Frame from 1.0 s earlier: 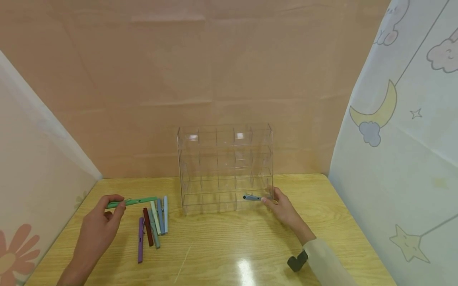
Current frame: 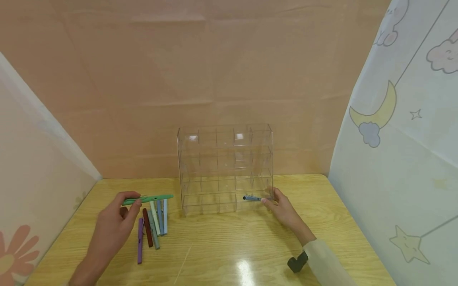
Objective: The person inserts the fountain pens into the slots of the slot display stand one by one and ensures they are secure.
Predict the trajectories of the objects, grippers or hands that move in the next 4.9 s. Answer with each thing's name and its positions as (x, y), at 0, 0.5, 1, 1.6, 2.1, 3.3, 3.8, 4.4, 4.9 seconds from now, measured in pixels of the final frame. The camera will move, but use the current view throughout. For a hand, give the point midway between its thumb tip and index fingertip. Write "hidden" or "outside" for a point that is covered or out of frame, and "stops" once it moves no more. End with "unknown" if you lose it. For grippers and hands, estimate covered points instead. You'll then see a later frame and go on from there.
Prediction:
bright green fountain pen: (148, 199) (170, 199) (187, 199) (199, 199) (212, 200) (227, 200) (232, 199) (235, 199) (238, 199)
left hand: (141, 200) (164, 200) (181, 203) (195, 201) (209, 202) (226, 200) (230, 201) (236, 202) (239, 202)

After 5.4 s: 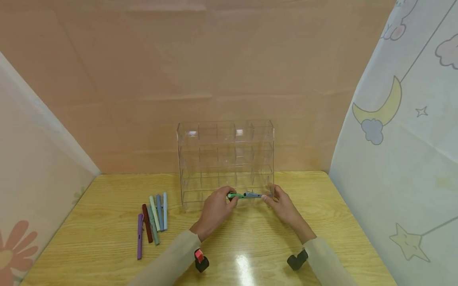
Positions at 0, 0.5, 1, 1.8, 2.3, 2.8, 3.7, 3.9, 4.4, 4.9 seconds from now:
left hand: (241, 198) (239, 199) (238, 199) (235, 197) (226, 201) (210, 202) (180, 207) (170, 209) (157, 214) (149, 218)

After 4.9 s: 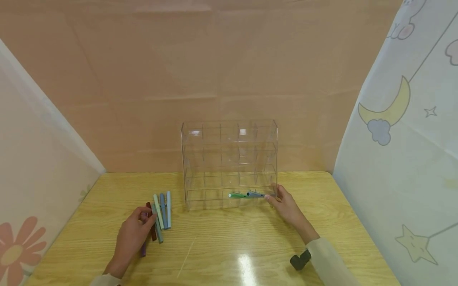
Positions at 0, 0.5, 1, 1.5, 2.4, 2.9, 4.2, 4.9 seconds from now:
purple fountain pen: (144, 235) (144, 235) (144, 235) (144, 234) (137, 239) (129, 245) (135, 232) (135, 226)
left hand: (152, 217) (150, 216) (145, 218) (143, 219) (136, 221) (134, 223) (142, 216) (134, 212)

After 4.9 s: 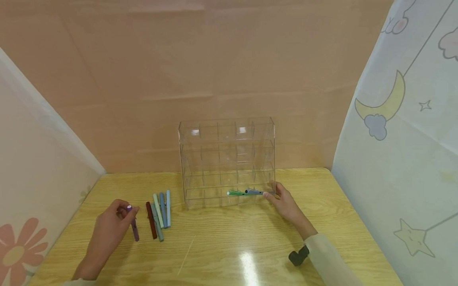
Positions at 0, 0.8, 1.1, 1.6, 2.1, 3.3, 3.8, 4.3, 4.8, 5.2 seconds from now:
purple fountain pen: (133, 223) (134, 209) (137, 208) (144, 208) (153, 205) (174, 196) (188, 195) (197, 192) (204, 193) (208, 194)
left hand: (134, 211) (123, 207) (125, 206) (132, 205) (142, 203) (162, 198) (177, 198) (187, 196) (195, 196) (200, 197)

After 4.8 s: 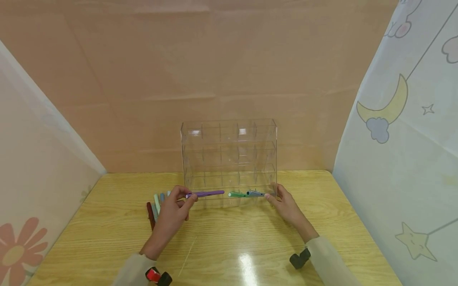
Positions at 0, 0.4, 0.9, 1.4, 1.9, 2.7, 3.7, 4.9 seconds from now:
purple fountain pen: (205, 194) (210, 195) (215, 195) (219, 195) stops
left hand: (196, 197) (202, 198) (207, 197) (213, 197) (217, 196) (219, 198) (208, 200) (170, 206)

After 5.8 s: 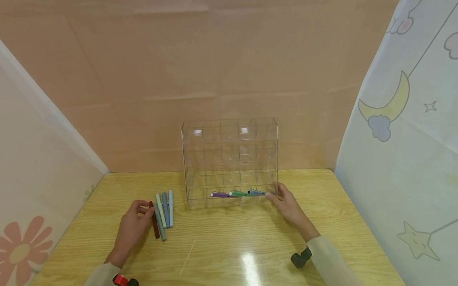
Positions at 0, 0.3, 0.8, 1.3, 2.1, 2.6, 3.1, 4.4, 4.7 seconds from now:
dark red fountain pen: (155, 221) (155, 221) (155, 221) (154, 219) (149, 216) (145, 219) (141, 215) (149, 201) (149, 201)
left hand: (151, 208) (150, 210) (150, 212) (149, 211) (150, 214) (147, 211) (142, 207) (152, 192) (152, 188)

